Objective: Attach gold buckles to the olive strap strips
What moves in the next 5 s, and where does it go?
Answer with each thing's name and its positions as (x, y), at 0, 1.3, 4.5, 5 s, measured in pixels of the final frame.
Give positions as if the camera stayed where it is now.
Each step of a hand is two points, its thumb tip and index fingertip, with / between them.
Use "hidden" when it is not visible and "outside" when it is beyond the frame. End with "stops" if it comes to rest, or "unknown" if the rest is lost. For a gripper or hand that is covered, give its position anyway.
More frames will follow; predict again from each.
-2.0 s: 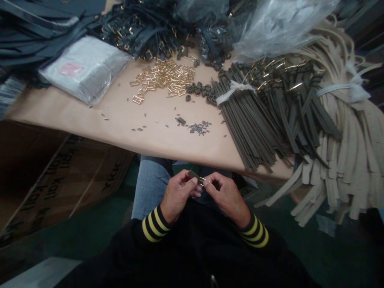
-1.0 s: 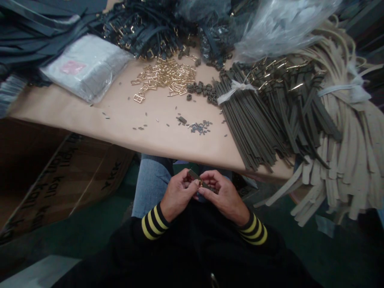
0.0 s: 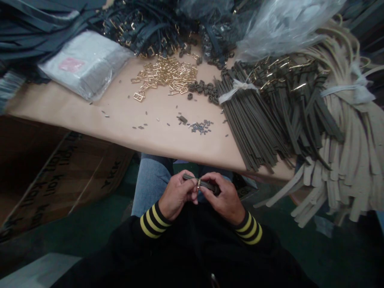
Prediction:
olive strap strip: (206, 186) (207, 185) (258, 206) (255, 205)
gold buckle: (199, 184) (198, 181) hidden (250, 201)
left hand: (201, 180)/(195, 182) (200, 179)/(196, 180) (259, 203)/(247, 204) (257, 206)/(250, 202)
right hand: (203, 187)/(202, 183) (200, 186)/(197, 184) (259, 208)/(252, 211) (249, 203)/(245, 209)

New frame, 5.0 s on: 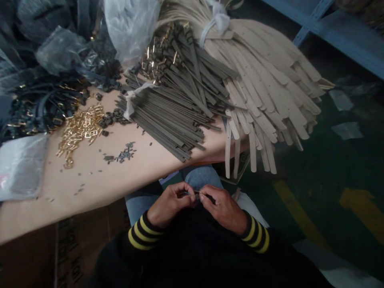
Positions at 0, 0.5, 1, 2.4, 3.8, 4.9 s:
olive strap strip: (204, 196) (190, 201) (177, 204) (145, 208) (122, 200) (130, 205)
gold buckle: (197, 195) (182, 200) (170, 204) (131, 212) hidden (124, 208)
left hand: (198, 200)/(193, 199) (181, 201)/(179, 203) (169, 210)/(167, 201) (132, 209)/(142, 211) (113, 206)/(125, 208) (118, 211)/(130, 205)
right hand: (200, 196)/(200, 204) (187, 201)/(184, 205) (175, 207)/(176, 209) (157, 205)/(151, 208) (124, 196)/(126, 197) (130, 203)/(130, 204)

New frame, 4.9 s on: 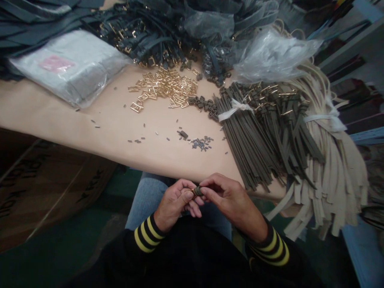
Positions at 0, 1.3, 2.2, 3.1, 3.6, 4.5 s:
olive strap strip: (203, 193) (207, 203) (203, 210) (207, 213) (207, 214) (203, 216)
gold buckle: (192, 190) (193, 203) (194, 209) (189, 211) stops
left hand: (195, 192)/(195, 191) (194, 200)/(194, 199) (199, 215)/(203, 212) (200, 213)/(199, 216) (203, 215)/(199, 219) (199, 213)/(198, 216)
right hand: (203, 191)/(200, 191) (207, 206)/(210, 217) (203, 211)/(206, 215) (207, 213)/(211, 220) (205, 219)/(203, 217) (204, 215)/(210, 216)

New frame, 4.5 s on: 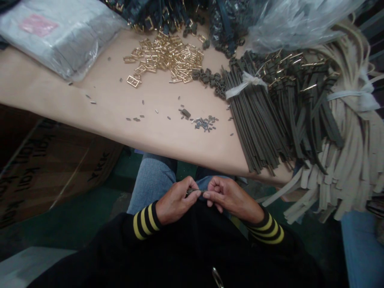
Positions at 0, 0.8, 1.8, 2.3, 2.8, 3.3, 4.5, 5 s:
olive strap strip: (203, 194) (209, 193) (210, 192) (207, 193) (204, 195) (274, 150) hidden (336, 139)
gold buckle: (190, 191) hidden hidden hidden hidden (257, 130) hidden hidden
olive strap strip: hidden hidden hidden hidden hidden hidden (279, 113) (216, 183)
left hand: (198, 192)/(197, 195) (201, 190)/(199, 196) (201, 187)/(201, 192) (202, 189)/(202, 193) (206, 198)/(208, 199) (204, 157)/(210, 141) (202, 134)/(205, 130) (192, 143)/(194, 153)
right hand: (203, 194)/(210, 195) (204, 195)/(208, 195) (205, 196)/(209, 195) (203, 194)/(209, 197) (205, 195)/(209, 194) (274, 138)/(272, 142) (274, 96)/(273, 100) (220, 193)/(224, 195)

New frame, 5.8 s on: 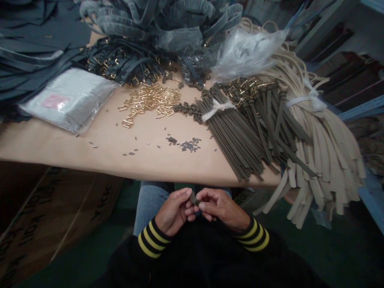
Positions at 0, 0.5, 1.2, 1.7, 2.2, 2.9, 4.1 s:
olive strap strip: (207, 208) (247, 196) (205, 207) (204, 214) (213, 220) (212, 217) (206, 202)
left hand: (195, 189)/(191, 201) (181, 187)/(179, 197) (187, 187)/(185, 198) (192, 188)/(188, 206) (190, 201)/(195, 199) (183, 190)/(186, 190) (184, 190)/(187, 190)
right hand: (197, 204)/(197, 202) (247, 200)/(236, 202) (195, 206)/(195, 207) (193, 210)/(193, 211) (193, 204)/(194, 205) (193, 199)/(194, 202) (202, 200)/(193, 190)

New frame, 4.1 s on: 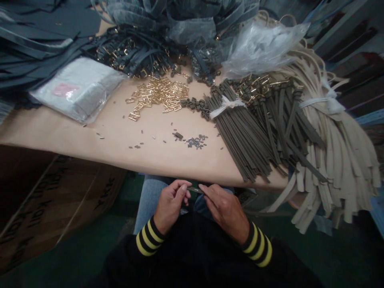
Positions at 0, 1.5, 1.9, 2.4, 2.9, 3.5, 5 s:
olive strap strip: (210, 200) (219, 163) (219, 167) (212, 172) (214, 180) (215, 186) (216, 162)
small olive keeper loop: hidden (194, 98) (196, 133) (199, 165) (200, 174) (204, 179) (221, 163)
left hand: (188, 186)/(191, 186) (191, 108)/(194, 106) (199, 129)/(192, 134) (199, 164)/(197, 167) (198, 174)/(199, 173) (204, 180)/(200, 176) (195, 104)/(198, 109)
right hand: (205, 198)/(197, 187) (212, 155)/(209, 166) (212, 159)/(209, 170) (211, 173)/(211, 183) (215, 180)/(216, 191) (207, 182)/(207, 195) (213, 161)/(210, 165)

